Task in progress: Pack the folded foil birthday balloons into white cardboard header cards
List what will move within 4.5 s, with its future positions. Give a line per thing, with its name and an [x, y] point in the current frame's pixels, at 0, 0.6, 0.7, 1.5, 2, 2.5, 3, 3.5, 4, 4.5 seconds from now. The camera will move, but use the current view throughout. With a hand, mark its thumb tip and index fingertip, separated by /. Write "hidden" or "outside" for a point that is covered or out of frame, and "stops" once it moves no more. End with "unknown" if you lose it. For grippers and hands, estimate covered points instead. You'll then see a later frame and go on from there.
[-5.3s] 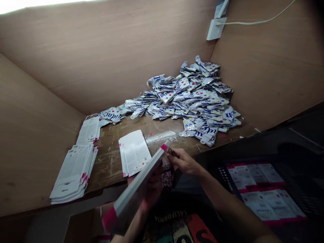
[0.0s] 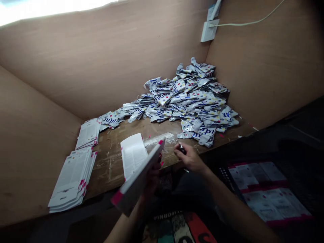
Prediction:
stack of birthday header cards: [139, 175] [129, 180] [125, 181] [85, 133] stops
stack of birthday header cards: hidden hidden hidden [134, 160] [134, 160] [133, 157] [143, 160] [144, 156] [141, 155] [147, 156]
stack of birthday header cards: hidden hidden hidden hidden hidden hidden hidden [144, 154] [159, 144] [159, 144]
small metal snips: [182, 149] [168, 185] [166, 178] [168, 173] [159, 155] [148, 151] [153, 151] [164, 139] [156, 143] [158, 146]
left hand: [155, 162]/[157, 158] [148, 169]/[147, 158] [148, 169]/[145, 158] [78, 126]/[75, 119] [119, 146]/[116, 148] [128, 150]/[130, 148] [130, 154]/[136, 147] [132, 154]/[132, 148] [128, 153]/[129, 147] [132, 156]/[136, 149]
right hand: [175, 150]/[176, 152] [167, 183]/[172, 188] [165, 178]/[169, 182] [160, 180]/[165, 183] [152, 157]/[154, 157] [143, 157]/[142, 153] [151, 158]/[149, 155] [161, 145]/[160, 142] [147, 149]/[148, 147] [151, 152]/[151, 151]

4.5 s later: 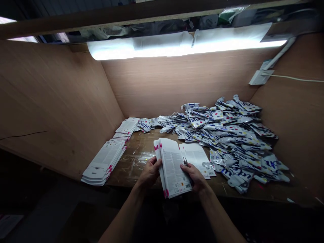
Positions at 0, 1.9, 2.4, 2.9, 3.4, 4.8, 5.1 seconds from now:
stack of birthday header cards: [173, 167] [162, 161] [168, 190] [168, 201] hidden hidden [129, 124]
small metal snips: [185, 163] hidden [175, 171] [179, 172] [185, 173] [178, 190] [189, 184]
left hand: [164, 160]/[166, 157] [158, 154]/[156, 152] [165, 171]/[165, 167] [167, 178]/[167, 173] unknown

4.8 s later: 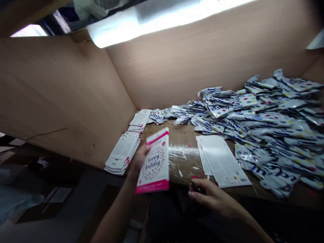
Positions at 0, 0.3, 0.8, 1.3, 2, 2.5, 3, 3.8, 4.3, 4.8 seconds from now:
stack of birthday header cards: [221, 160] [221, 160] [219, 157] [226, 151] [188, 141] [181, 152] [177, 155] [182, 173] [186, 195] [157, 187]
small metal snips: [197, 189] [210, 182] [225, 165] [238, 149] [220, 152] [213, 152] [198, 148] [186, 159] [193, 166] [202, 164]
right hand: [191, 191]/[192, 195] [202, 180]/[201, 184] [225, 150]/[228, 149] [227, 148]/[222, 142] [213, 152]/[210, 141] [203, 154]/[206, 149] [194, 153]/[186, 138] [185, 164]/[181, 157] [190, 166]/[186, 166] [195, 161]/[196, 165]

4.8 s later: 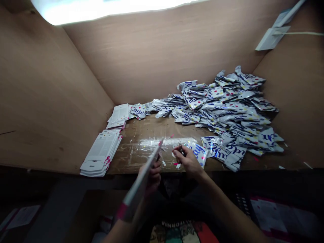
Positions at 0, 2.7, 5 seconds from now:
stack of birthday header cards: [141, 181] [120, 117] [120, 117]
small metal snips: [181, 152] [142, 166] [139, 169]
left hand: [157, 163]/[157, 157] [121, 239]/[118, 238] unknown
right hand: [175, 150]/[176, 153] [139, 171]/[140, 163] [137, 174]/[138, 167]

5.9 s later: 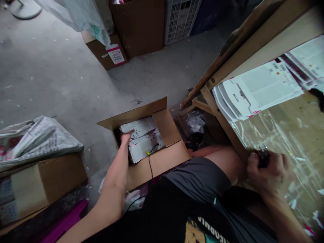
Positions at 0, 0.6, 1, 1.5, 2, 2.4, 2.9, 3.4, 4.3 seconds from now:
thick stack of white header cards: [142, 128] [144, 126] [134, 130] [113, 149] outside outside outside outside outside
small metal snips: [263, 156] [261, 156] [259, 157] [265, 160] outside outside outside outside outside
right hand: [252, 156]/[260, 152] [253, 154]/[259, 151] [255, 154]/[258, 151] [257, 157]/[259, 152] outside outside outside outside outside

